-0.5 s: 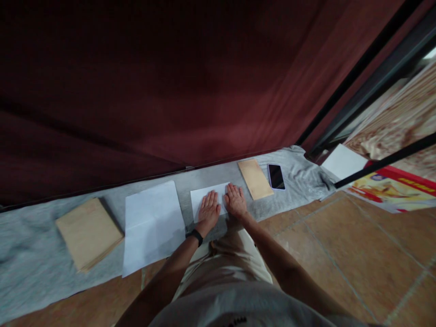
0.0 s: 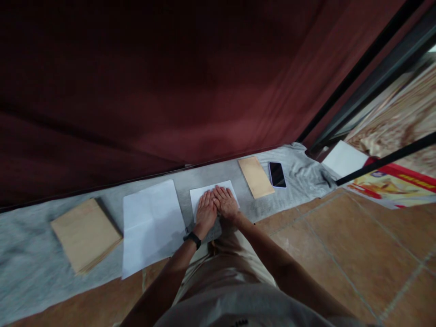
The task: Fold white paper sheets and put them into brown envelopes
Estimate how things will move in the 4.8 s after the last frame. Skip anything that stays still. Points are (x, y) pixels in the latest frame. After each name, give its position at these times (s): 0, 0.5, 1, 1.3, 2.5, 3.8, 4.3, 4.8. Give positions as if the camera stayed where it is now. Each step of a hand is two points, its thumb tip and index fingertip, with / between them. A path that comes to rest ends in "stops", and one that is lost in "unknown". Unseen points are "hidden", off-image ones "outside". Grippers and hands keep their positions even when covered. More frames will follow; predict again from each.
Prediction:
left hand: (213, 205)/(213, 193) (212, 205)/(211, 194) (218, 201)/(217, 190) (216, 199)/(213, 188) (208, 204)/(202, 192) (223, 227)/(222, 213) (225, 226)/(221, 212) (222, 217)/(217, 204)
right hand: (214, 201)/(213, 191) (215, 198)/(214, 188) (222, 198)/(223, 188) (222, 198)/(223, 188) (223, 200)/(223, 189) (217, 212)/(212, 204) (214, 200)/(212, 190) (227, 202)/(228, 191)

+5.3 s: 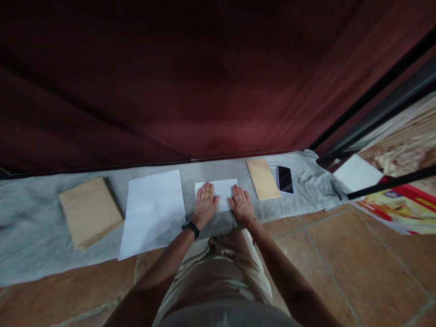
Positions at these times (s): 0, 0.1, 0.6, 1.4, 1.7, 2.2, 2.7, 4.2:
left hand: (217, 198)/(211, 185) (216, 198)/(209, 186) (215, 200)/(216, 189) (217, 202)/(216, 189) (216, 203)/(216, 191) (224, 196)/(224, 185) (229, 205)/(229, 192) (216, 198)/(216, 187)
right hand: (230, 200)/(232, 188) (230, 200)/(232, 188) (219, 199)/(218, 189) (230, 200)/(232, 189) (233, 202)/(235, 190) (233, 202)/(235, 190) (238, 203)/(236, 193) (220, 196)/(221, 187)

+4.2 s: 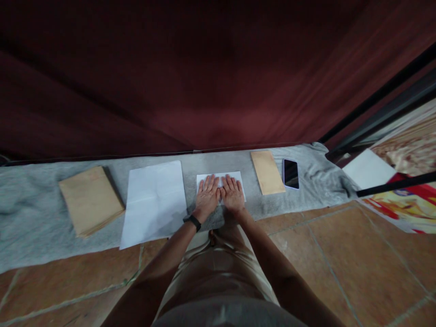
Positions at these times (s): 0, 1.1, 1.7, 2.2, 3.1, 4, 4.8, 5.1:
folded white paper sheet: (220, 189) (220, 190) (221, 189) (220, 190) (220, 189) (230, 186) (221, 185) (219, 193)
left hand: (218, 191)/(218, 179) (213, 195)/(209, 182) (214, 195)/(209, 182) (214, 195)/(210, 182) (208, 197)/(203, 185) (199, 190)/(195, 187) (214, 190)/(210, 184) (211, 193)/(209, 188)
right hand: (222, 189)/(223, 179) (236, 193)/(240, 181) (224, 198)/(224, 187) (232, 198)/(235, 186) (243, 190)/(243, 185) (243, 191)/(242, 190) (237, 203)/(238, 203) (246, 198)/(244, 194)

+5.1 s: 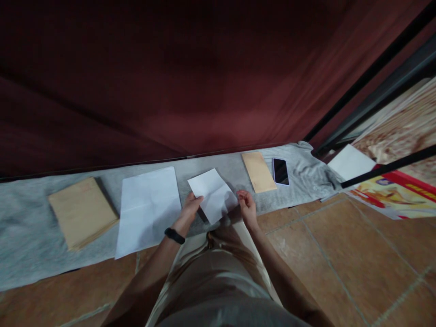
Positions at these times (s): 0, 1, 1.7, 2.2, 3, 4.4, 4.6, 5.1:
left hand: (206, 195)/(203, 191) (221, 197)/(216, 184) (217, 211)/(217, 197) (217, 222)/(216, 207) (212, 195)/(206, 183) (217, 204)/(223, 198) (221, 211)/(225, 208) (219, 211)/(225, 206)
right hand: (239, 197)/(238, 194) (218, 198)/(216, 186) (210, 187)/(206, 178) (213, 198)/(212, 187) (220, 212)/(225, 197) (244, 186)/(232, 187) (241, 191)/(236, 189) (238, 199)/(236, 189)

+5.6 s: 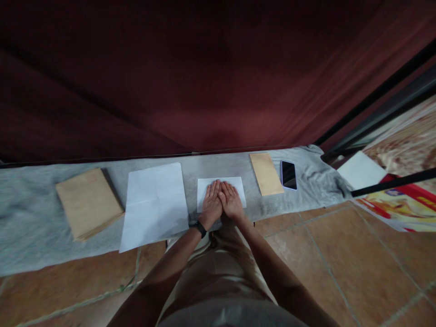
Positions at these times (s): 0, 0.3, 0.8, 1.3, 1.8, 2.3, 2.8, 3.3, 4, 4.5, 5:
left hand: (222, 198)/(223, 185) (220, 197)/(220, 184) (213, 198)/(209, 185) (219, 199)/(222, 185) (223, 199)/(223, 187) (219, 200)/(215, 186) (214, 203)/(206, 189) (213, 202)/(208, 189) (221, 205)/(209, 192) (214, 208)/(208, 197) (212, 210)/(209, 205)
right hand: (221, 194)/(220, 184) (224, 194)/(224, 184) (232, 192)/(235, 182) (224, 193)/(223, 182) (224, 193)/(224, 182) (232, 195)/(237, 183) (241, 194)/(243, 186) (239, 192)/(240, 195) (232, 207)/(230, 207) (240, 202)/(239, 195) (241, 214)/(234, 204)

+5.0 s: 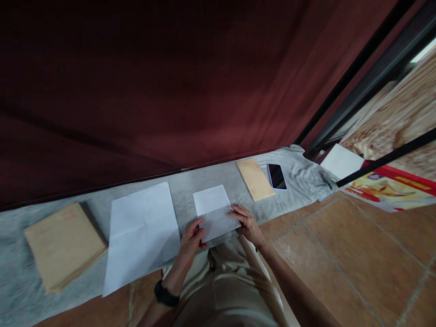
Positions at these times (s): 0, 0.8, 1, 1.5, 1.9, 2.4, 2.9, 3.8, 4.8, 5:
folded white paper sheet: (215, 213) (216, 216) (216, 211) (213, 202) stops
left hand: (205, 227)/(202, 221) (195, 231)/(207, 222) (197, 227)/(201, 214) (199, 215)/(196, 206) (200, 214)/(194, 203) (200, 214)/(195, 205) (216, 209)/(215, 197) (210, 210)/(208, 197) (207, 208)/(201, 196) (216, 208)/(213, 195)
right hand: (237, 225)/(227, 215) (236, 219)/(228, 216) (234, 217)/(228, 213) (232, 207)/(229, 201) (231, 206)/(229, 197) (230, 207)/(228, 199) (230, 208)/(225, 200) (211, 205)/(210, 196) (223, 205)/(225, 193) (223, 205)/(225, 193)

